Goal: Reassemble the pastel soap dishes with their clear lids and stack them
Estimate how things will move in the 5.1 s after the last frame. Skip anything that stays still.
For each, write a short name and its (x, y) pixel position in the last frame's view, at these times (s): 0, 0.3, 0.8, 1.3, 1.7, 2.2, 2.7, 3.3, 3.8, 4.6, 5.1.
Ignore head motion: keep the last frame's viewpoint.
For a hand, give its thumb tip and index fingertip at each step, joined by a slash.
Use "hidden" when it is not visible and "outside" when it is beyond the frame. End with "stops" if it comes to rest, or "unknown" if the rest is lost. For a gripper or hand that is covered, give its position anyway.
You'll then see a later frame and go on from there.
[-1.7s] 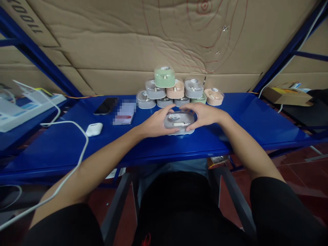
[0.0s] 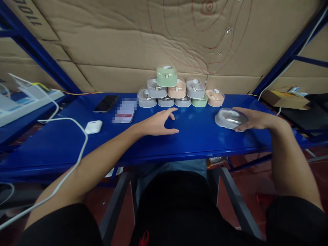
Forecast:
gray soap dish insert: (230, 121) (246, 106) (228, 98) (227, 98) (235, 99) stops
clear soap dish lid: (232, 117) (247, 101) (228, 94) (227, 93) (235, 94) stops
gray soap dish insert: (195, 90) (195, 90) (195, 90) (195, 90) (195, 90) (193, 91) (201, 86) (181, 117) (179, 121) stops
clear soap dish lid: (195, 85) (195, 85) (195, 85) (195, 85) (195, 85) (193, 85) (202, 79) (180, 112) (180, 117) (204, 96) (204, 97)
left hand: (178, 132)/(179, 111) (177, 132)/(178, 111) (177, 132)/(178, 113) (177, 132)/(177, 112) (176, 132)/(177, 112) (176, 132)/(177, 113) (174, 120)/(174, 101) (175, 127)/(173, 103) (177, 136)/(176, 107) (177, 131)/(180, 122) (177, 129)/(180, 123)
right hand: (230, 129)/(225, 112) (245, 101)/(248, 103) (233, 91)/(232, 94) (233, 91)/(232, 93) (203, 91)/(211, 76) (195, 100)/(193, 84) (200, 94)/(202, 75) (190, 126)/(177, 108) (178, 132)/(172, 111) (195, 104)/(194, 96) (194, 105)/(193, 97)

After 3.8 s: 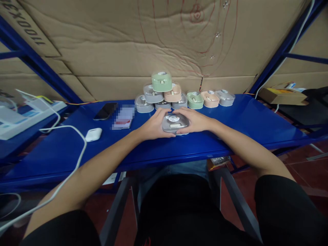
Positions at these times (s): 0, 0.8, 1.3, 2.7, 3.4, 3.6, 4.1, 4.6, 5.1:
gray soap dish insert: (175, 124) (177, 124) (177, 123) (164, 110) (174, 117) (177, 123) stops
clear soap dish lid: (175, 120) (198, 98) (198, 99) (192, 105) (197, 101) (197, 101) (196, 101) (180, 112) (175, 121)
left hand: (175, 138)/(173, 111) (175, 134)/(178, 125) (175, 131)/(177, 125) (163, 113)/(158, 120) (172, 122)/(168, 122) (176, 132)/(172, 128) (174, 137)/(175, 120) (176, 137)/(170, 104) (174, 137)/(171, 106)
right hand: (176, 135)/(169, 115) (191, 106)/(190, 98) (190, 107)/(190, 99) (190, 107)/(195, 111) (193, 106)/(196, 108) (193, 106)/(196, 107) (189, 108)/(191, 103) (182, 123)/(178, 109) (177, 133)/(171, 114)

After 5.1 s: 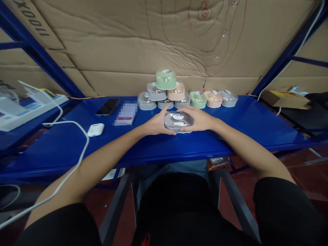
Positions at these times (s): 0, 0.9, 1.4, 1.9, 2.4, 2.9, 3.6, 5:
gray soap dish insert: (178, 123) (198, 92) (225, 90) (222, 90) (225, 91) stops
clear soap dish lid: (178, 119) (199, 87) (225, 86) stops
green soap dish insert: (166, 81) (166, 81) (166, 81) (166, 81) (166, 81) (171, 97) (180, 120) (168, 108)
clear soap dish lid: (166, 74) (166, 74) (166, 74) (166, 74) (166, 74) (172, 90) (181, 114) (199, 99)
left hand: (176, 135)/(174, 104) (170, 119)/(164, 94) (170, 119)/(168, 100) (171, 120)/(170, 102) (171, 120)/(172, 104) (170, 118)/(171, 107) (174, 131)/(173, 105) (168, 113)/(164, 112)
right hand: (179, 132)/(174, 113) (196, 105)/(199, 79) (219, 93)/(233, 85) (218, 89)/(235, 81) (163, 88)/(173, 72) unknown

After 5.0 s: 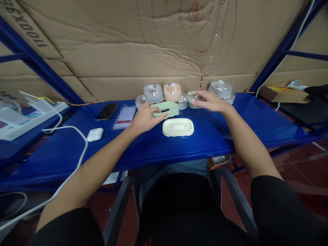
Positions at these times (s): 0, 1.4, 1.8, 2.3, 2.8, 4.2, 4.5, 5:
green soap dish insert: (166, 109) (179, 124) (179, 124) (179, 123) (180, 122) (177, 124) stops
clear soap dish lid: (196, 99) (195, 101) (182, 110) (182, 113) (180, 117) (177, 120) stops
white soap dish base: (178, 127) (178, 127) (178, 127) (178, 127) (178, 127) (183, 133) stops
left hand: (166, 114)/(162, 114) (177, 137)/(175, 119) (177, 136)/(174, 108) (180, 134)/(173, 106) (180, 136)/(174, 107) (176, 136)/(175, 112) (177, 135)/(175, 113) (174, 134)/(171, 111)
right hand: (189, 103)/(190, 99) (188, 111)/(188, 99) (185, 125)/(177, 106) (186, 127)/(176, 108) (184, 130)/(174, 113) (181, 131)/(169, 113) (179, 133)/(169, 113) (176, 134)/(169, 113)

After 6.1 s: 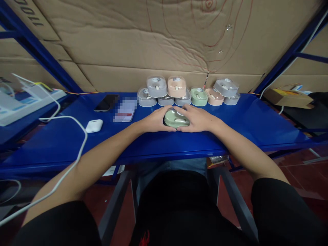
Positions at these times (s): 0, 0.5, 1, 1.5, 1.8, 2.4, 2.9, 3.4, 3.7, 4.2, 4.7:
green soap dish insert: (176, 120) (175, 119) (178, 116) (211, 81) (207, 87) (206, 87) (213, 86) stops
clear soap dish lid: (176, 115) (175, 115) (178, 111) (212, 75) (207, 83) (206, 82) (211, 82) stops
peach soap dish insert: (177, 89) (177, 89) (177, 89) (177, 89) (177, 89) (177, 89) (177, 89) (174, 88) (188, 87) (178, 116) (179, 122)
clear soap dish lid: (177, 82) (177, 82) (177, 82) (177, 82) (177, 82) (177, 82) (177, 82) (175, 81) (188, 79) (176, 111) (180, 113)
left hand: (176, 132)/(175, 108) (176, 132)/(176, 109) (174, 126)/(172, 104) (170, 114)/(169, 98) (171, 116)/(171, 101) (172, 119)/(172, 105) (172, 119)/(173, 107) (172, 117)/(173, 107) (170, 112)/(167, 94) (175, 126)/(171, 103) (177, 132)/(174, 102)
right hand: (177, 131)/(172, 108) (177, 131)/(171, 109) (182, 128)/(173, 104) (203, 86)/(217, 73) (201, 88)/(214, 85) (203, 91)/(213, 86) (183, 95)/(191, 78) (178, 97)/(174, 81) (191, 96)/(192, 77) (186, 129)/(174, 107) (181, 122)/(175, 107)

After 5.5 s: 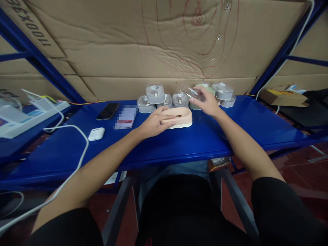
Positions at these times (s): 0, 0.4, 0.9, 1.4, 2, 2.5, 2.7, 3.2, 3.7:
peach soap dish insert: (177, 117) (175, 115) (166, 111) (166, 112) (177, 120) (181, 123) stops
clear soap dish lid: (193, 94) (192, 94) (189, 102) (187, 109) (191, 101) (190, 103) (190, 103) (190, 101) (188, 105)
left hand: (174, 122)/(177, 118) (174, 122)/(175, 120) (166, 113)/(160, 115) (166, 115)/(160, 119) (177, 124)/(172, 125) (177, 136)/(179, 124) (177, 136)/(180, 116) (178, 138)/(179, 113) (177, 138)/(176, 112)
right hand: (188, 100)/(190, 91) (187, 99)/(191, 91) (186, 107)/(188, 103) (185, 113)/(188, 109) (188, 106)/(192, 102) (186, 109)/(189, 104) (186, 109)/(189, 103) (186, 109)/(190, 103) (186, 116)/(182, 104)

